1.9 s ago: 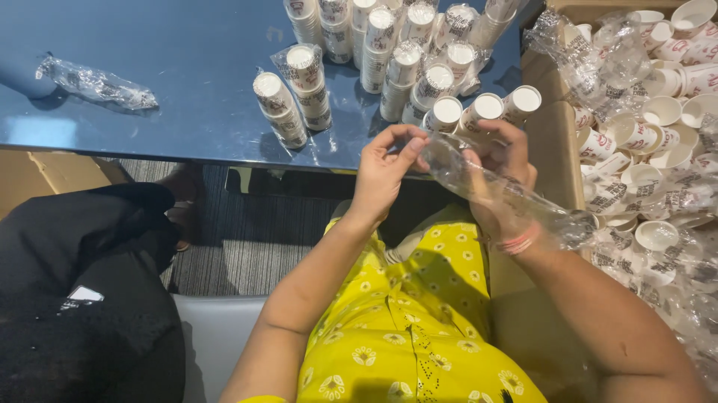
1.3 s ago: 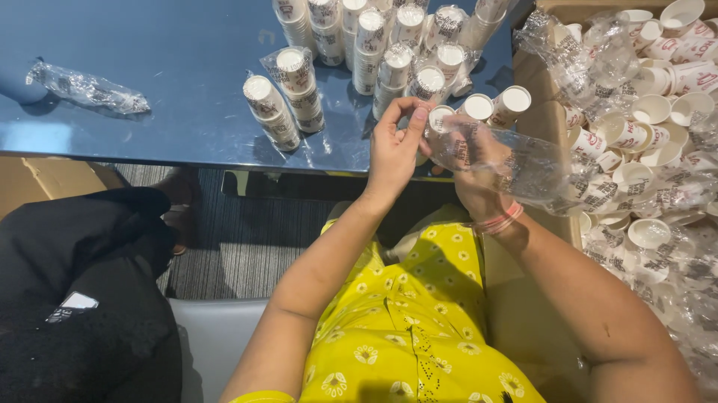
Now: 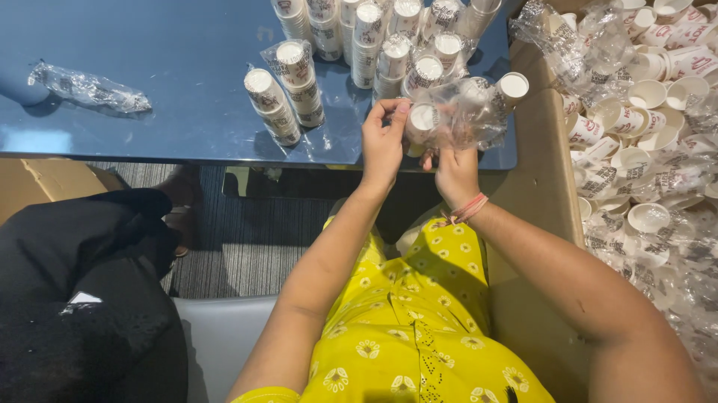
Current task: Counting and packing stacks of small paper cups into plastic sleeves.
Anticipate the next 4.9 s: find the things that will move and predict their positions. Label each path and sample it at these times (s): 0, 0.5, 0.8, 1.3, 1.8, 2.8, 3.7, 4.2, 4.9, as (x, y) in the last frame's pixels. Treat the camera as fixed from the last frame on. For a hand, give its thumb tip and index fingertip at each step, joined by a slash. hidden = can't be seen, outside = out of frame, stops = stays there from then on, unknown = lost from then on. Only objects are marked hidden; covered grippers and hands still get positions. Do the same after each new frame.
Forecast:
stack of white paper cups: (420, 130) (420, 130) (420, 130) (417, 130) (403, 133) (354, 160) (396, 184) (417, 193) (386, 197)
clear printed plastic sleeve: (460, 114) (444, 95) (434, 91) (425, 102) (410, 119) (362, 160) (401, 186) (419, 194) (391, 198)
left hand: (404, 107)/(407, 106) (406, 109)/(411, 109) (401, 112)/(411, 116) (397, 125)/(402, 128) (386, 145)/(383, 127) (389, 182)/(405, 168) (384, 168)/(428, 180) (375, 202)/(377, 178) (399, 217)/(392, 173)
right hand: (442, 129)/(438, 112) (444, 126)/(436, 119) (441, 126)/(430, 127) (430, 138)/(421, 135) (421, 150)/(414, 144) (398, 181)/(400, 153) (424, 178)/(418, 166) (428, 171)/(429, 164) (421, 166)/(423, 162)

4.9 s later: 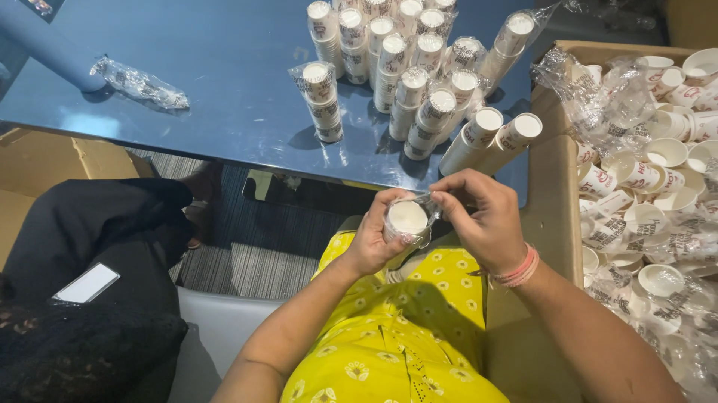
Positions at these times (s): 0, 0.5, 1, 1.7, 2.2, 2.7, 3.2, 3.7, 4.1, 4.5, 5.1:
stack of white paper cups: (405, 224) (388, 230) (389, 222) (289, 132) (306, 127) stops
clear printed plastic sleeve: (408, 224) (388, 227) (387, 226) (288, 131) (306, 127) stops
clear printed plastic sleeve: hidden hidden hidden hidden hidden hidden hidden (596, 81) (531, 71) (454, 123) (390, 269)
crumpled clear plastic sleeve: hidden hidden hidden hidden hidden hidden hidden (631, 84) (582, 66) (584, 81) (356, 169)
left hand: (412, 241)/(408, 196) (405, 209)/(394, 190) (381, 193)/(406, 175) (322, 147)/(283, 143) (338, 163)/(284, 149) (346, 185)/(317, 161) (344, 195)/(320, 169) (348, 205)/(317, 182) (386, 208)/(385, 184) (397, 217)/(361, 163) (401, 209)/(406, 178)
right hand: (439, 194)/(441, 190) (420, 229)/(412, 199) (441, 185)/(424, 194) (404, 217)/(393, 217) (431, 214)/(425, 194) (480, 275)/(497, 245) (571, 192)/(563, 176) (607, 147)/(606, 122) (609, 132)/(600, 106) (589, 130)/(600, 111) (432, 199)/(427, 189)

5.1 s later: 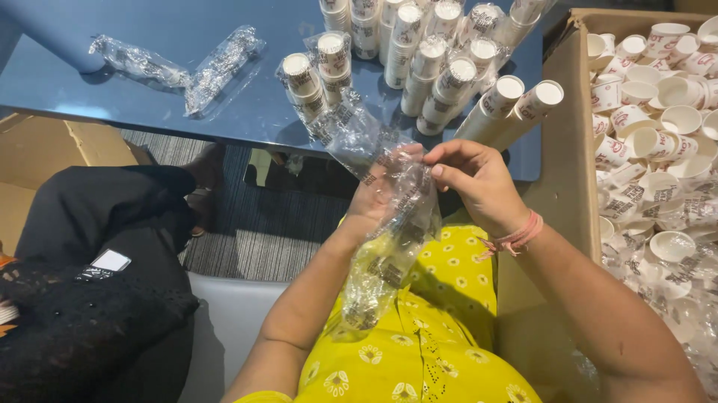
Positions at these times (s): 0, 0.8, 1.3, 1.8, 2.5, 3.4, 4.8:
stack of white paper cups: (488, 112) (488, 112) (488, 112) (488, 112) (491, 117) (481, 135) (472, 139)
clear printed plastic sleeve: (390, 241) (381, 206) (390, 175) (378, 196) (407, 124) (376, 129) (486, 76)
left hand: (403, 181)/(410, 150) (380, 159)/(373, 132) (390, 154)/(391, 145) (403, 160)/(402, 151) (394, 156)/(395, 129) (384, 154)/(381, 132) (439, 106)/(453, 100)

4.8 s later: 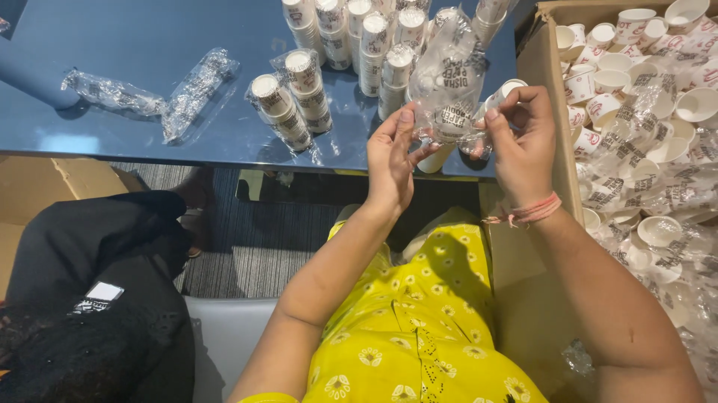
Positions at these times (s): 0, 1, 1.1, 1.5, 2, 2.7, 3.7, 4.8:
stack of white paper cups: (442, 148) (442, 148) (442, 148) (444, 135) (394, 148) (382, 157) (417, 189) (382, 241)
clear printed plastic sleeve: (449, 81) (484, 77) (472, 88) (454, 115) (391, 139) (379, 147) (412, 187) (385, 241)
left hand: (408, 113)/(422, 106) (428, 134)/(432, 122) (423, 140)/(427, 130) (411, 157)/(418, 139) (402, 155)/(406, 134) (377, 172)/(400, 144) (377, 180)/(445, 188) (376, 186)/(390, 181)
right hand: (492, 111)/(504, 107) (462, 147)/(467, 143) (458, 152)/(462, 145) (456, 157)/(455, 154) (436, 188)/(422, 147) (413, 177)/(413, 154) (422, 169)/(434, 161) (390, 240)/(386, 218)

